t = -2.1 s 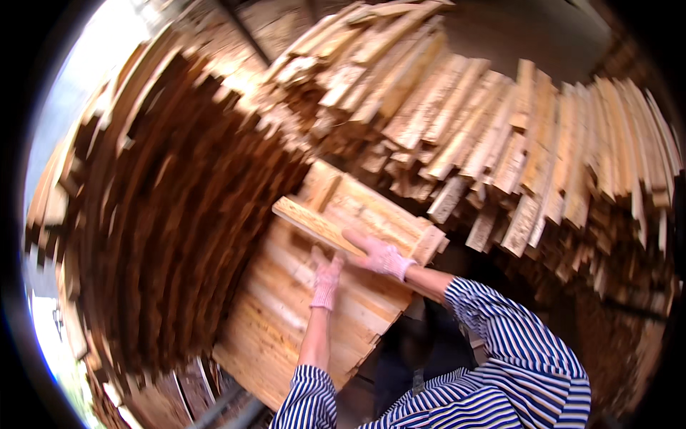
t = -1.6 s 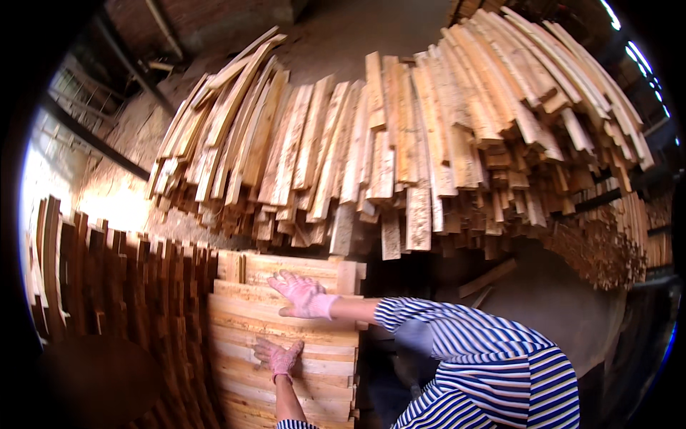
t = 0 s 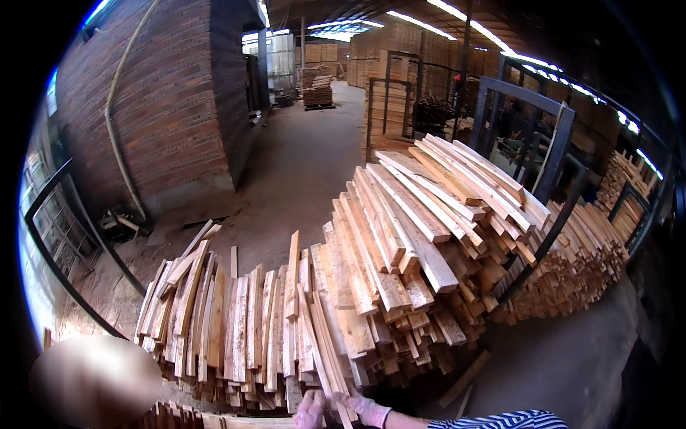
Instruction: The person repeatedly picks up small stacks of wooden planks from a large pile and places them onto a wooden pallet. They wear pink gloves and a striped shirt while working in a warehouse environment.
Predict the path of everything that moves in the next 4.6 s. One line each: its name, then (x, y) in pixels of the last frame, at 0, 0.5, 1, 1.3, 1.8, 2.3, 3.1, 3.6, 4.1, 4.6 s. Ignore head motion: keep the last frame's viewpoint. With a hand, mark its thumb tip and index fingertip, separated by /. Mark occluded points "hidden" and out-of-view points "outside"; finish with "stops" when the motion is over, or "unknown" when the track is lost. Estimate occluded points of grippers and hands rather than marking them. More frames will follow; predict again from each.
small bundle of wooden planks: (325, 359) (317, 402) outside outside outside outside outside hidden hidden hidden
pair of wooden planks: hidden hidden hidden hidden hidden (265, 340) (269, 333) (271, 328) (271, 349) (228, 413)
left hand: (325, 397)/(319, 389) (321, 420)/(325, 412) outside outside outside outside (292, 386)/(273, 375) (289, 378)/(284, 369) (319, 395)/(309, 389) outside
right hand: (336, 404)/(330, 391) outside outside outside outside outside/(250, 425) (295, 382)/(311, 376) (297, 395)/(305, 386) (306, 356)/(310, 354) outside/(272, 407)

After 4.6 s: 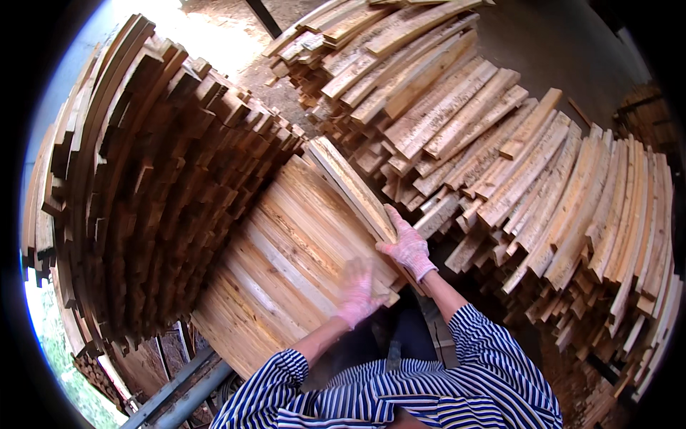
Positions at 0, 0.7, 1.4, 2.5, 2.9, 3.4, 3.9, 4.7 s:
orange-toned wooden planks: hidden hidden hidden (495, 150) (447, 174) (472, 177) (469, 179) (412, 218)
left hand: (387, 298)/(367, 257) (361, 292)/(340, 256) (360, 294)/(339, 256) (486, 183)/(466, 154) (450, 161)/(440, 143) (452, 161)/(445, 146) (438, 235)/(430, 221) (405, 227)/(411, 221)
right hand: (380, 248)/(390, 204) (359, 208)/(371, 175) (344, 197)/(356, 178) (436, 200)/(440, 210) (444, 184)/(434, 183) (523, 177)/(499, 171) (461, 243)/(459, 224) (459, 190)/(497, 179)

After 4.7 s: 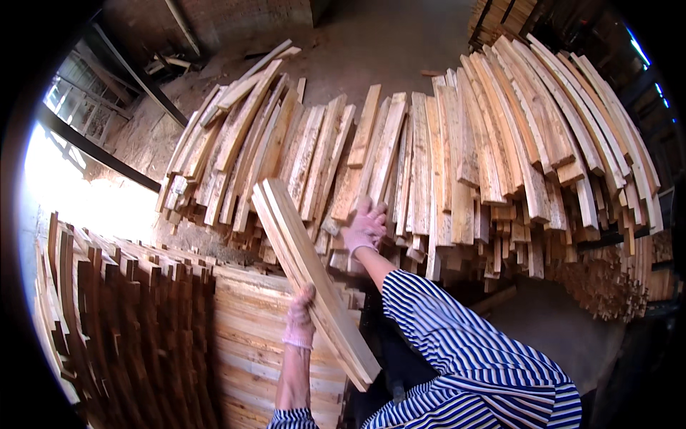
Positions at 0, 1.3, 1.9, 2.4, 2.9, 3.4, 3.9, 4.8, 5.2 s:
orange-toned wooden planks: (313, 281) (248, 395) (267, 399) outside outside outside outside hidden hidden
pale wooden plank: (384, 156) (263, 399) (361, 371) (363, 374) (322, 356) (317, 356) (313, 357) (322, 355) (322, 355)
pair of wooden planks: hidden hidden hidden hidden hidden hidden hidden (398, 158) (392, 180)
left hand: (311, 291)/(315, 283) (294, 400)/(284, 391) (291, 422)/(259, 411) outside outside outside outside (344, 222)/(331, 195) (325, 237)/(317, 221)
right hand: (346, 231)/(370, 198) (300, 393)/(280, 365) (358, 377)/(358, 358) (355, 377)/(359, 361) (327, 359)/(310, 357) (316, 366)/(310, 368) (305, 367)/(282, 363) (397, 208)/(405, 196) (391, 257)/(407, 229)

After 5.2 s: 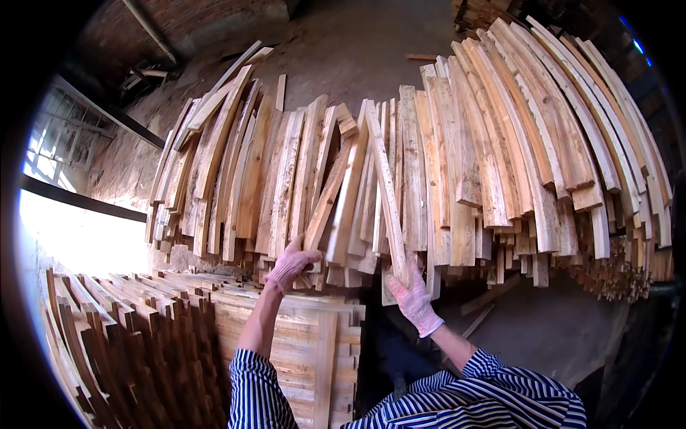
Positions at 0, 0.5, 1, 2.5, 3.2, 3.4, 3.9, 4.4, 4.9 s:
pair of wooden planks: (348, 193) (348, 193) (349, 177) outside outside outside outside outside (239, 409)
pair of wooden planks: (386, 193) (374, 258) (410, 238) (201, 406) (204, 415) (206, 376) (241, 350) (237, 348) (227, 343)
left hand: (319, 257)/(310, 238) (368, 328)/(370, 309) (342, 235)/(322, 230) outside/(228, 423) outside/(222, 420) outside outside/(248, 428) outside/(247, 428) (260, 423)/(246, 417)
right hand: (390, 279)/(405, 245) (395, 315)/(391, 276) (410, 319)/(418, 277) outside/(235, 419) outside/(217, 415) (243, 383)/(215, 366) (243, 346)/(231, 347) (236, 348)/(232, 349) (235, 362)/(223, 358)

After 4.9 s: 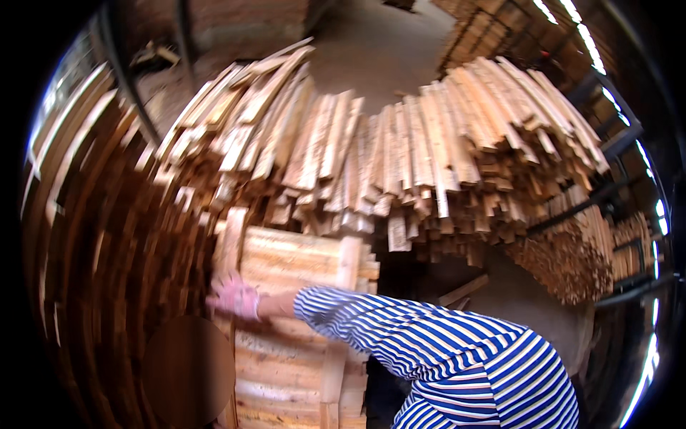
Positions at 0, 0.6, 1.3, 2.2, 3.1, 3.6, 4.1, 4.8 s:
wide wooden plank: hidden (562, 115) (562, 115) (565, 125) (552, 111) (559, 155) (550, 154) (532, 194)
narrow wooden plank: hidden hidden hidden hidden hidden (587, 149) (581, 155) (549, 163)
wooden plank: hidden hidden hidden hidden hidden hidden (585, 172) (557, 217)
pale wooden plank: hidden hidden (593, 140) (581, 138) (571, 135) (591, 187) (579, 194) (550, 241)
left hand: (237, 415)/(218, 409) (320, 301)/(301, 283) (581, 124)/(575, 103) (592, 138)/(577, 159) (584, 136)/(581, 142) (592, 187)/(584, 190) (578, 186)/(572, 186) (552, 274)/(539, 230)
right hand: (231, 305)/(216, 299) (499, 276)/(512, 261) (610, 173)/(603, 172) (581, 122)/(575, 129) (579, 120)/(573, 124) (597, 186)/(584, 191) (585, 198)/(575, 192) (516, 248)/(513, 233)

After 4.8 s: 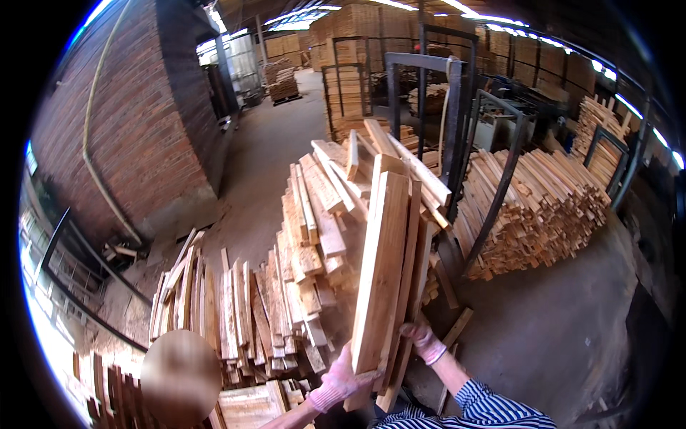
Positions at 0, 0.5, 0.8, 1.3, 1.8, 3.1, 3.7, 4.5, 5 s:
wide wooden plank: (377, 273) outside outside outside outside hidden hidden hidden hidden
narrow wooden plank: (276, 311) (183, 397) outside outside outside outside outside outside outside
wooden plank: (405, 284) (210, 396) outside outside outside outside outside outside outside
pale wooden plank: (413, 311) (238, 411) outside outside outside outside stops
left hand: (371, 380)/(347, 341) outside/(204, 428) outside outside outside unknown
right hand: (392, 331)/(384, 317) outside/(239, 414) outside outside outside outside outside outside outside

